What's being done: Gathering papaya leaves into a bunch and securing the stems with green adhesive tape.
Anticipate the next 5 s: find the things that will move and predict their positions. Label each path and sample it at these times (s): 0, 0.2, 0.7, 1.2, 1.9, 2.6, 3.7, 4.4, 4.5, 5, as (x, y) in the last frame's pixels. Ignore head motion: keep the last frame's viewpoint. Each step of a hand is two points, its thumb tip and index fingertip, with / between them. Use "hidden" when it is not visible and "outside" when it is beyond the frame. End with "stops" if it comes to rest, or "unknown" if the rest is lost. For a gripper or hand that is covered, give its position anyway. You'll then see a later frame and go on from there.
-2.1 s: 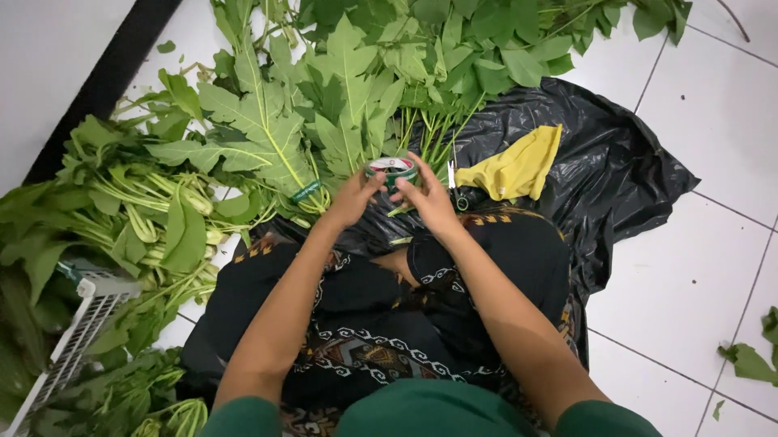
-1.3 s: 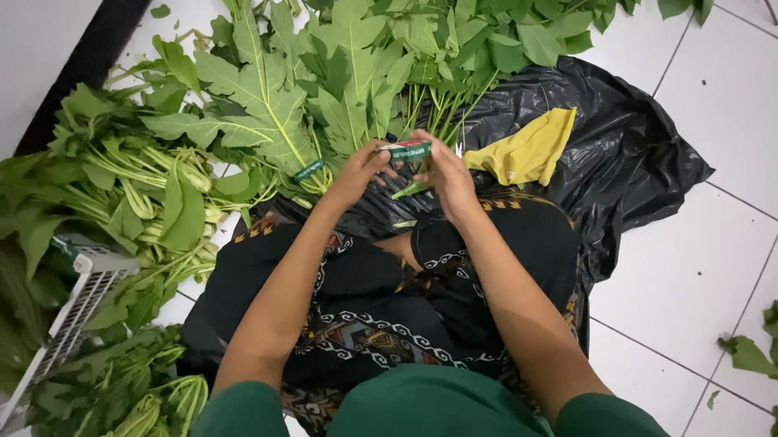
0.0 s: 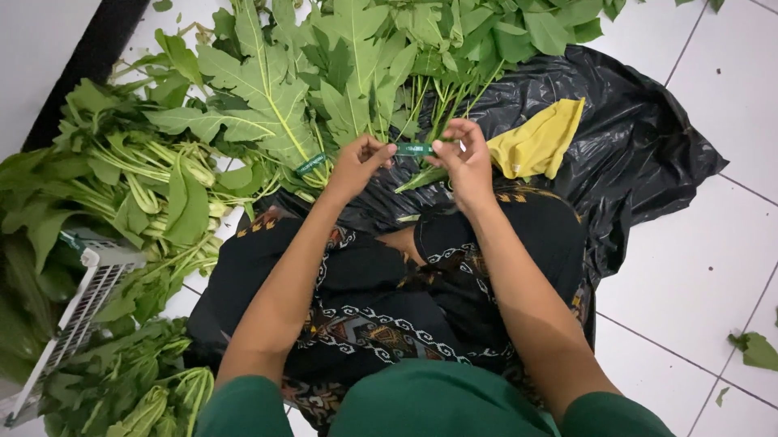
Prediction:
roll of green adhesive tape: (416, 149) (416, 150) (411, 157) (399, 146) (395, 152) (399, 153) (406, 143) (421, 145) (415, 145) (402, 163)
left hand: (393, 148)/(385, 156) (392, 147)/(383, 154) (398, 151)/(382, 155) (402, 153)/(387, 145) (409, 164)/(383, 131) (412, 177)/(391, 124) (388, 142)/(378, 137) (396, 155)/(396, 140) (400, 160)/(399, 138) (414, 187)/(402, 144)
right hand: (436, 140)/(449, 124) (435, 144)/(446, 126) (414, 158)/(413, 146) (420, 152)/(425, 168) (421, 163)/(421, 151) (428, 174)/(417, 147) (417, 154)/(424, 133) (450, 140)/(434, 126) (441, 146)/(433, 126) (426, 148)/(416, 136)

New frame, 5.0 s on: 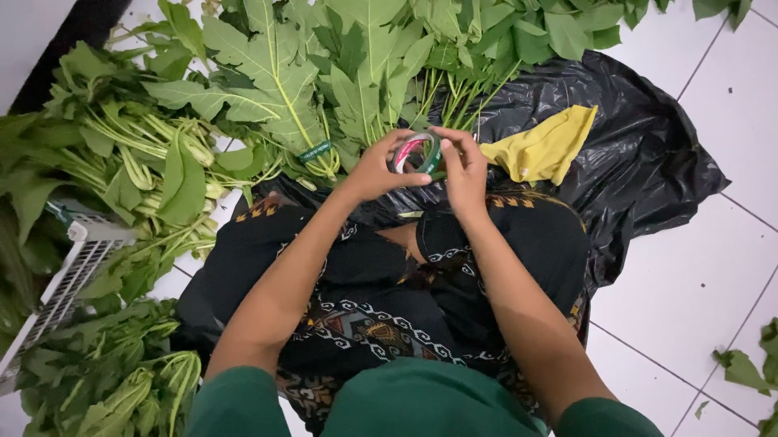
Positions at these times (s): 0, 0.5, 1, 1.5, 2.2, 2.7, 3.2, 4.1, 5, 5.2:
roll of green adhesive tape: (417, 155) (414, 145) (417, 146) (413, 144) (420, 142) (414, 157) (420, 171) (420, 172) (411, 141) (409, 141)
left hand: (427, 182)/(417, 137) (423, 169)/(409, 129) (423, 182)/(409, 123) (425, 175)/(404, 116) (410, 147)/(412, 114) (397, 125)/(416, 127) (411, 142)/(425, 145) (415, 144)/(425, 147) (421, 158)/(394, 162) (418, 159)/(392, 162)
right hand: (444, 143)/(434, 130) (427, 150)/(430, 126) (428, 158)/(431, 133) (430, 161)/(427, 133) (432, 155)/(440, 127) (423, 161)/(425, 146) (417, 165)/(425, 163) (417, 166)/(430, 161) (438, 144)/(439, 140) (440, 145)/(438, 141)

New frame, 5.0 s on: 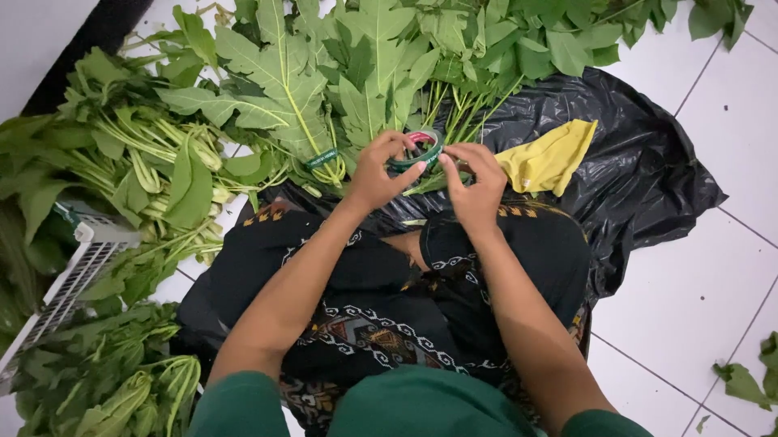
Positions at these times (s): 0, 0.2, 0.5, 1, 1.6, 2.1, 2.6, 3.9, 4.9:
roll of green adhesive tape: (416, 149) (415, 149) (413, 148) (414, 157) (415, 157) (434, 178) (435, 184) (428, 184) (422, 185)
untaped bunch of papaya leaves: (378, 76) (378, 76) (378, 76) (378, 76) (378, 76) (378, 76) (397, 81) (389, 79) (390, 96)
left hand: (425, 166)/(399, 170) (422, 167)/(397, 169) (423, 168)/(398, 169) (423, 166)/(393, 166) (400, 136)/(402, 142) (388, 165)/(377, 169) (397, 153)/(375, 157) (396, 137)/(367, 120) (388, 158)/(379, 163)
right hand: (443, 152)/(444, 148) (444, 153)/(442, 149) (444, 156)/(442, 156) (448, 161)/(445, 168) (466, 157)/(457, 158) (450, 176)/(446, 184) (451, 176)/(446, 187) (440, 172)/(439, 182) (438, 176)/(436, 188)

